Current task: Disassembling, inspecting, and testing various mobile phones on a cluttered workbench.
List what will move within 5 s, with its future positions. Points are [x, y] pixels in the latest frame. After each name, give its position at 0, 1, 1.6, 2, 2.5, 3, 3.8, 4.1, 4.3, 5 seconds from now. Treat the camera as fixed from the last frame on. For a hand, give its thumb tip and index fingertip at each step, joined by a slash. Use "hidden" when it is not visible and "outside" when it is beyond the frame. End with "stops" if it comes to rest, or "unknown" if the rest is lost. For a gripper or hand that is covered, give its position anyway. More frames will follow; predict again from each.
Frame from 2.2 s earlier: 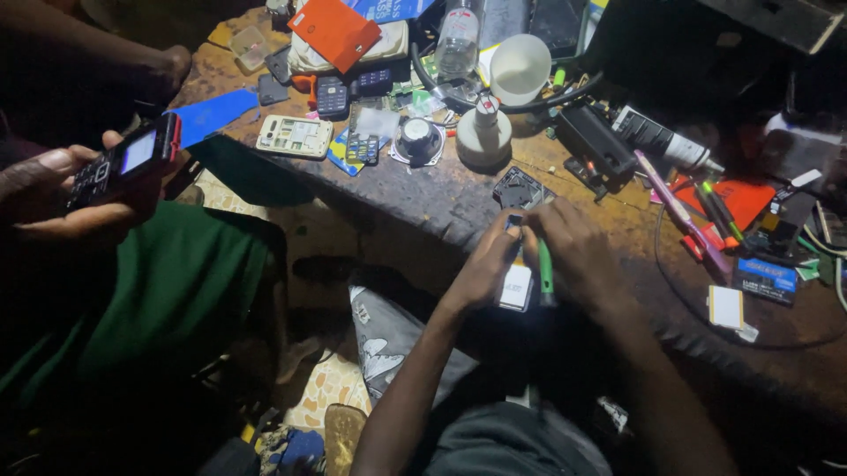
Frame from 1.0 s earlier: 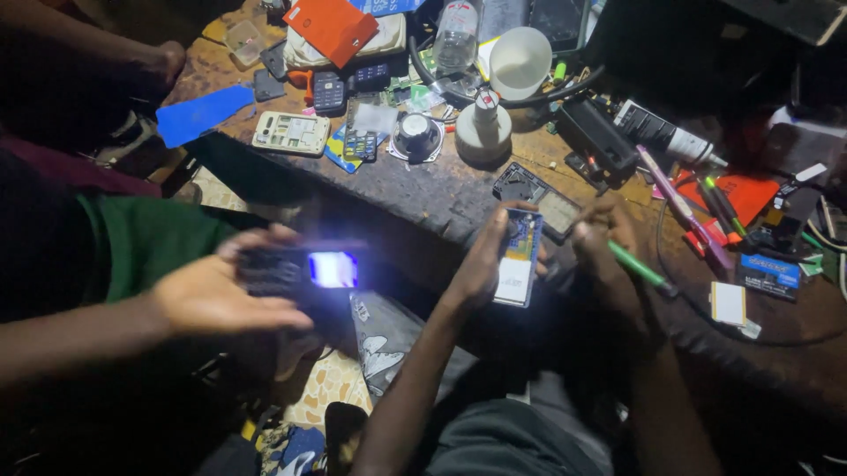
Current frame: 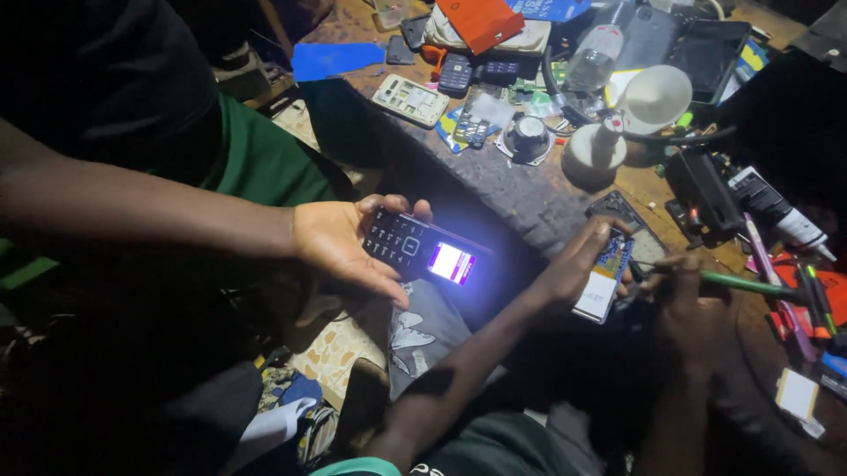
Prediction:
blue phone housing frame: [609, 263] [600, 270] [599, 269] [595, 268] [597, 264] [599, 263] [584, 275] stops
green screwdriver: [735, 283] [719, 286] [716, 287] [711, 290] [648, 354] [649, 360] [638, 387] [624, 377] [623, 384] [591, 373]
left hand: [608, 227]/[628, 233] [602, 224]/[633, 230] [596, 222]/[628, 232] [590, 217]/[629, 232] [585, 218]/[631, 233] [584, 217]/[629, 237] [563, 229]/[597, 217] [560, 238]/[589, 220] [565, 247]/[593, 227] [575, 255]/[583, 230]
right hand: [691, 254]/[660, 265] [676, 259]/[649, 276] [664, 256]/[637, 271] [665, 257]/[641, 262] [585, 319]/[620, 299] [610, 314]/[617, 291] [599, 326]/[584, 329] [594, 318]/[575, 318] [598, 319]/[583, 322] [590, 314]/[580, 318]

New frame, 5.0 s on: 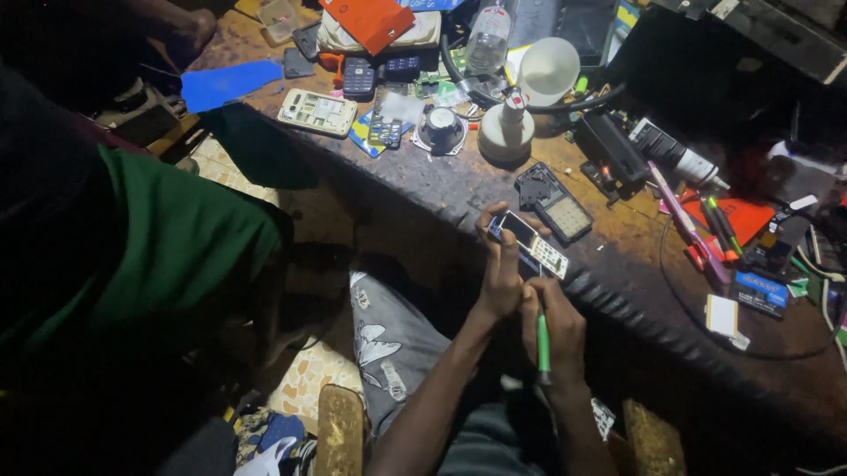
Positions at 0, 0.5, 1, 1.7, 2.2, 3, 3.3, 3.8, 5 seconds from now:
blue phone housing frame: [521, 253] [526, 256] [513, 248] [523, 257] [524, 264] [526, 261] [502, 238] [485, 194] [490, 181]
phone circuit board with screen: [533, 245] [536, 243] [538, 252] [561, 242] [624, 194] [618, 169] [601, 171] [565, 175] [572, 202]
green screwdriver: [543, 344] [578, 357] [581, 303] [611, 322] [663, 273] [647, 242] [627, 239] [592, 239] [583, 254]
left hand: [504, 235]/[507, 208] [522, 234]/[507, 208] [530, 237]/[514, 208] [492, 231]/[511, 207] [510, 230]/[516, 213] [519, 228]/[523, 213] [490, 216]/[485, 190] [471, 179]/[467, 152] [465, 167]/[459, 140]
right hand: [531, 288]/[523, 293] [546, 303]/[541, 306] [542, 272]/[551, 259] [580, 264]/[580, 258] [639, 222]/[645, 222] [626, 195]/[631, 193] [607, 189]/[614, 193] [578, 198]/[579, 187] [566, 224]/[577, 205]

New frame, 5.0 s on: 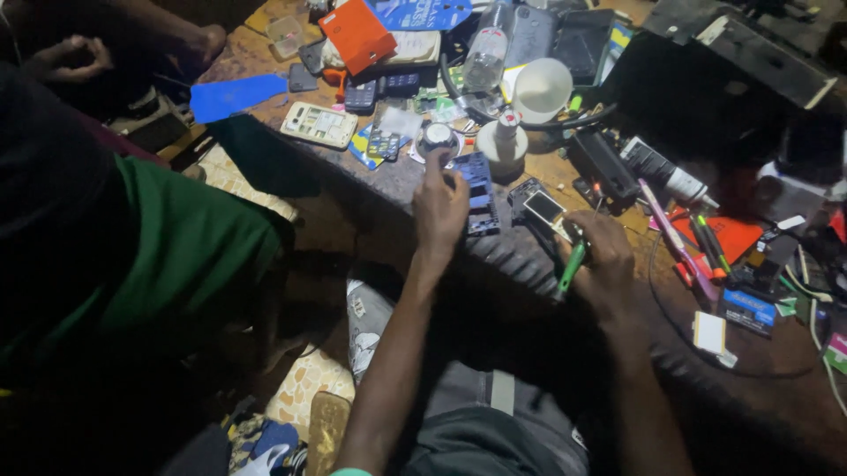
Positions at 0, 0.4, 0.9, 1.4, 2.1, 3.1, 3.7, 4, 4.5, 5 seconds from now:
blue phone housing frame: [476, 194] [474, 202] [456, 210] stops
phone circuit board with screen: [553, 217] [554, 216] [540, 232] stops
green screwdriver: [572, 267] [565, 262] [664, 304] [585, 208] stops
red and black keypad phone: hidden hidden [214, 211] [299, 230] [467, 305] [489, 310] [510, 310] stops
left hand: [459, 180]/[453, 154] [452, 189]/[440, 161] [281, 246]/[270, 211] [258, 256]/[217, 213] [496, 289]/[492, 293] [466, 230]/[512, 258] [485, 266]/[522, 276] [484, 263]/[530, 271] [490, 264]/[535, 265] [491, 270]/[537, 268]
right hand: [556, 238]/[566, 219] [545, 241]/[558, 216] [593, 230]/[600, 214] [608, 229]/[617, 216] [612, 227]/[627, 218] [504, 326]/[481, 314] [507, 320]/[494, 276] [511, 317]/[502, 271] [520, 324]/[500, 279] [509, 326]/[504, 279]

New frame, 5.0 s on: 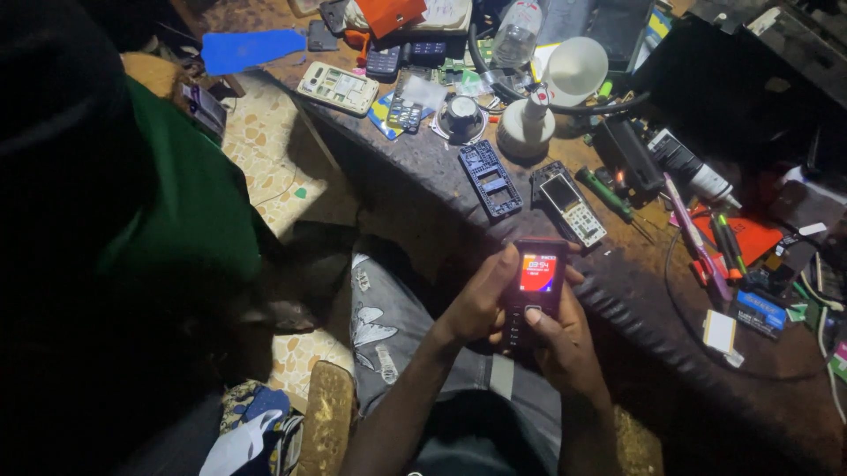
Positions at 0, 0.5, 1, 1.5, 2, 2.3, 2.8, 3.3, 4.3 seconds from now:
left hand: [516, 252]/[559, 254] [517, 258]/[565, 261] [518, 277]/[561, 238] [538, 295]/[516, 208] [542, 304]/[522, 211] [542, 302]/[526, 212] [547, 307]/[532, 217] [549, 306]/[535, 217] [517, 268]/[526, 298]
right hand: [528, 310]/[523, 263] [530, 317]/[525, 266] [535, 321]/[536, 263] [539, 326]/[539, 274] [537, 327]/[536, 279] [539, 328]/[542, 266] [540, 327]/[542, 273] [538, 326]/[541, 275] [529, 318]/[533, 284]

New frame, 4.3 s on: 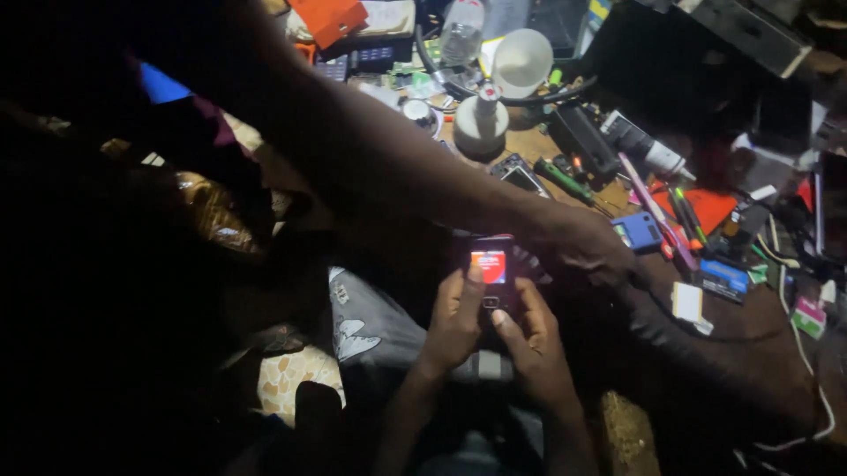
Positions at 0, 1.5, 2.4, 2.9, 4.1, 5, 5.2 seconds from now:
red and black keypad phone: [491, 290] [471, 289] [482, 287] [507, 285] [513, 291] stops
left hand: [478, 267]/[492, 296] [448, 259]/[483, 269] [452, 260]/[469, 251] [487, 283]/[519, 268] [492, 282]/[519, 289] stops
right hand: [497, 314]/[499, 280] [474, 316]/[472, 287] [484, 314]/[481, 286] [505, 300]/[498, 269] [520, 306]/[500, 275] [524, 311]/[507, 265] [518, 315]/[511, 271]

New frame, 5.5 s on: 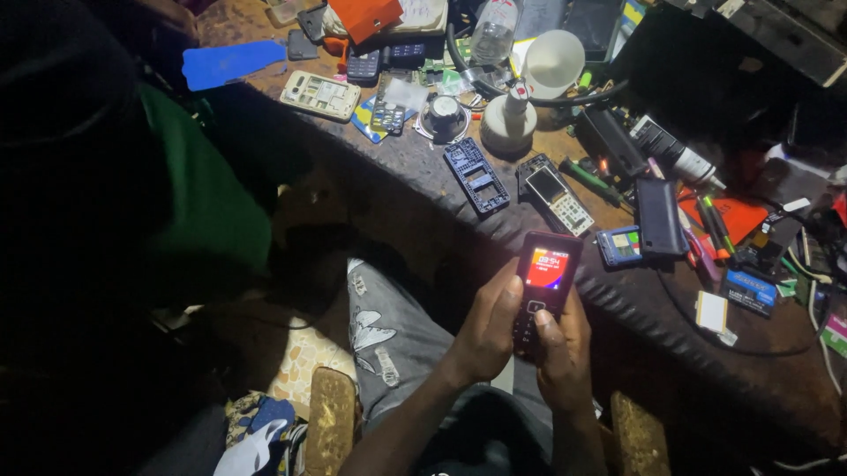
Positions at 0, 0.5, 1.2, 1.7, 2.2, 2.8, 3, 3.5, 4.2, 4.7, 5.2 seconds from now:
red and black keypad phone: [543, 292] [543, 293] [502, 272] [513, 285] [517, 289] [525, 283] [518, 283] [534, 273] [550, 269] stops
left hand: [521, 281]/[552, 285] [522, 282]/[552, 283] [482, 257]/[535, 242] [471, 261]/[550, 256] [463, 260]/[556, 264] [500, 277]/[543, 300] [517, 288]/[521, 241] [523, 281]/[522, 234] [524, 279]/[534, 249] [528, 283]/[547, 261] [526, 286]/[547, 264]
right hand: [542, 313]/[532, 270] [541, 312]/[535, 269] [512, 329]/[520, 283] [524, 301]/[521, 287] [528, 305]/[529, 290] [530, 297]/[529, 288] [526, 302]/[529, 284] [534, 301]/[534, 273] [552, 294]/[545, 259] [560, 293]/[551, 270] [551, 290]/[536, 274]

